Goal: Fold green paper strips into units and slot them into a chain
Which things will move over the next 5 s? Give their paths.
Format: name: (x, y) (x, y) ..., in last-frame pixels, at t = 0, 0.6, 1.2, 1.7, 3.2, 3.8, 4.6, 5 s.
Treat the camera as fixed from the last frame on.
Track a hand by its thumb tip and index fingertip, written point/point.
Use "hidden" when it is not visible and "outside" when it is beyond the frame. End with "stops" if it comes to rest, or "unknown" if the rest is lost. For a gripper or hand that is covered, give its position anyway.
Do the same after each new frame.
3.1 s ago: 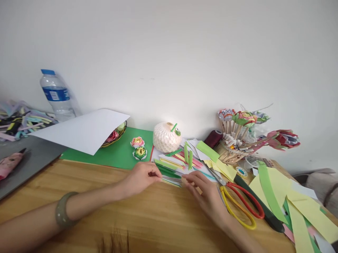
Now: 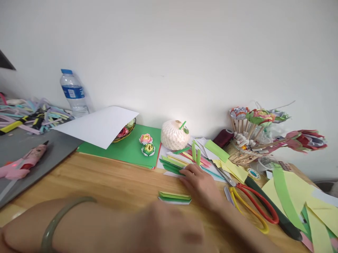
stack of folded white, green and yellow paper strips: hidden hidden hidden (177, 160) (174, 159) (171, 156) (174, 160) (175, 161)
left hand: (165, 184)/(165, 182) (162, 199)/(166, 194) (167, 170)/(167, 172) (174, 156)/(170, 154) (174, 157)/(173, 156) (172, 154)/(171, 154) (179, 160)/(175, 166) (179, 161)/(174, 164)
right hand: (184, 177)/(181, 177) (186, 202)/(181, 198) (187, 181)/(182, 181) (183, 166)/(186, 173) (183, 168)/(181, 168) (180, 168)/(179, 163) (199, 154)/(197, 159) (203, 156)/(204, 162)

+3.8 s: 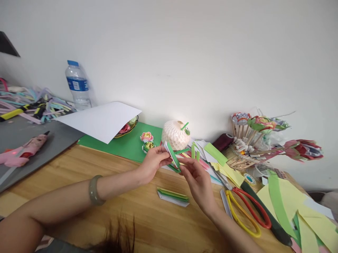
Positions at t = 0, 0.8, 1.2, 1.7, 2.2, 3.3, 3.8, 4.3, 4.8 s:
stack of folded white, green and yellow paper strips: (172, 155) (175, 159) (176, 160) (174, 156) (177, 161) (175, 151) (173, 150) (170, 145) (170, 145)
left hand: (174, 154)/(172, 154) (180, 160)/(175, 165) (180, 160)/(175, 163) (179, 156)/(174, 159) (181, 159)/(178, 160) (179, 157)/(176, 153) (177, 150)/(173, 152) (174, 147)/(169, 149) (174, 147)/(169, 149)
right hand: (181, 167)/(179, 163) (199, 155)/(196, 160) (202, 158)/(203, 164) (203, 161)/(203, 164) (188, 164)/(184, 164) (181, 167)/(178, 165) (196, 154)/(194, 152) (196, 161)/(194, 162) (190, 165)/(187, 167)

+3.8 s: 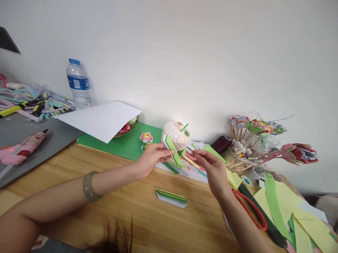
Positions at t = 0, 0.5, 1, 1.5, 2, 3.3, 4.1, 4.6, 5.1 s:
stack of folded white, green and yellow paper strips: (172, 150) (170, 146) (170, 146) (169, 145) (172, 152) (173, 159) (177, 169) (176, 169) (179, 162)
left hand: (176, 151)/(173, 153) (174, 148)/(169, 150) (174, 147)/(168, 150) (174, 147)/(168, 149) (176, 152)/(172, 153) (179, 156)/(180, 157) (185, 168)/(184, 168) (185, 165)/(186, 169) (182, 168)/(189, 157)
right hand: (195, 155)/(193, 153) (195, 162)/(192, 164) (189, 166)/(185, 168) (188, 164)/(185, 167) (192, 162)/(190, 163) (175, 178)/(184, 172) (170, 189)/(176, 152) (168, 184)/(179, 151) (187, 162)/(184, 159)

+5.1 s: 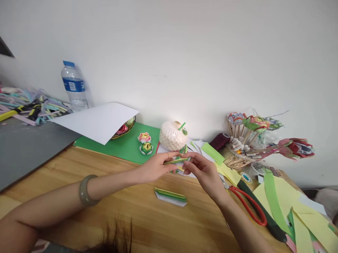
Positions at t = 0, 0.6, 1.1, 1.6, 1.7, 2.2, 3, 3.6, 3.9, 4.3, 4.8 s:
stack of folded white, green and yellow paper strips: (177, 161) (176, 164) (179, 165) (182, 162) (182, 163) (182, 164) (179, 166) (178, 174) (174, 183) (172, 186) (170, 182)
left hand: (180, 167)/(187, 155) (180, 164)/(177, 173) (179, 169)/(170, 176) (183, 168)/(171, 176) (183, 165)/(171, 175) (183, 165)/(183, 177) (174, 167)/(165, 174) (172, 172)/(169, 174) (164, 178)/(165, 181) (164, 183)/(165, 184) (168, 173)/(168, 176)
right hand: (184, 160)/(181, 157) (183, 166)/(185, 160) (183, 164)/(186, 163) (184, 164)/(186, 158) (184, 164)/(185, 157) (185, 166)/(182, 159) (182, 168)/(179, 165) (183, 176)/(183, 182) (181, 184)/(180, 187) (181, 188)/(179, 187) (181, 184)/(176, 181)

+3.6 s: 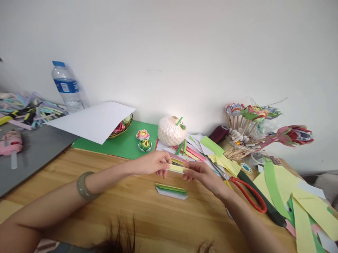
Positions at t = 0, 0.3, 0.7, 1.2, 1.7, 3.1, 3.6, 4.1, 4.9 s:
stack of folded white, green and yellow paper strips: (176, 169) (174, 177) (172, 181) (170, 176) stops
stack of folded white and green paper strips: hidden hidden hidden hidden hidden (164, 142) (168, 143) (171, 153) (172, 152)
left hand: (172, 167)/(169, 169) (164, 173)/(165, 176) (165, 178)/(165, 179) (167, 168)/(168, 171) (166, 152)/(164, 156) (166, 140)/(165, 144) (168, 143)/(168, 144) (171, 150)/(171, 148) (173, 147)/(169, 150)
right hand: (182, 170)/(183, 176) (181, 178)/(181, 181) (181, 182)/(179, 181) (181, 178)/(176, 176) (183, 165)/(180, 167) (170, 167)/(169, 170) (181, 150)/(182, 155) (172, 155)/(172, 159) (171, 155)/(170, 165)

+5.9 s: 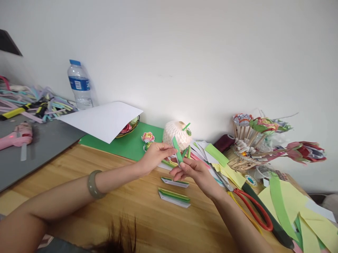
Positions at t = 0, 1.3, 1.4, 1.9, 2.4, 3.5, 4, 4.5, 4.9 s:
stack of folded white and green paper strips: (177, 151) (172, 143) (172, 143) (172, 143) (176, 152) (175, 151) (174, 151) (175, 156) (174, 152)
folded yellow paper strip: hidden hidden hidden hidden hidden (186, 167) (182, 161) (178, 156) (177, 161)
left hand: (180, 151)/(176, 158) (177, 145)/(170, 151) (177, 144)/(170, 152) (176, 145)/(169, 152) (179, 153)/(175, 158) (179, 153)/(173, 154) (178, 152)/(171, 153) (180, 157)/(173, 159) (180, 157)/(174, 159)
right hand: (179, 162)/(174, 173) (180, 168)/(178, 172) (180, 167)/(178, 171) (184, 162)/(182, 165) (187, 160)/(187, 163) (185, 158)/(183, 161) (185, 164)/(184, 170) (179, 161)/(182, 165) (179, 160)/(179, 160)

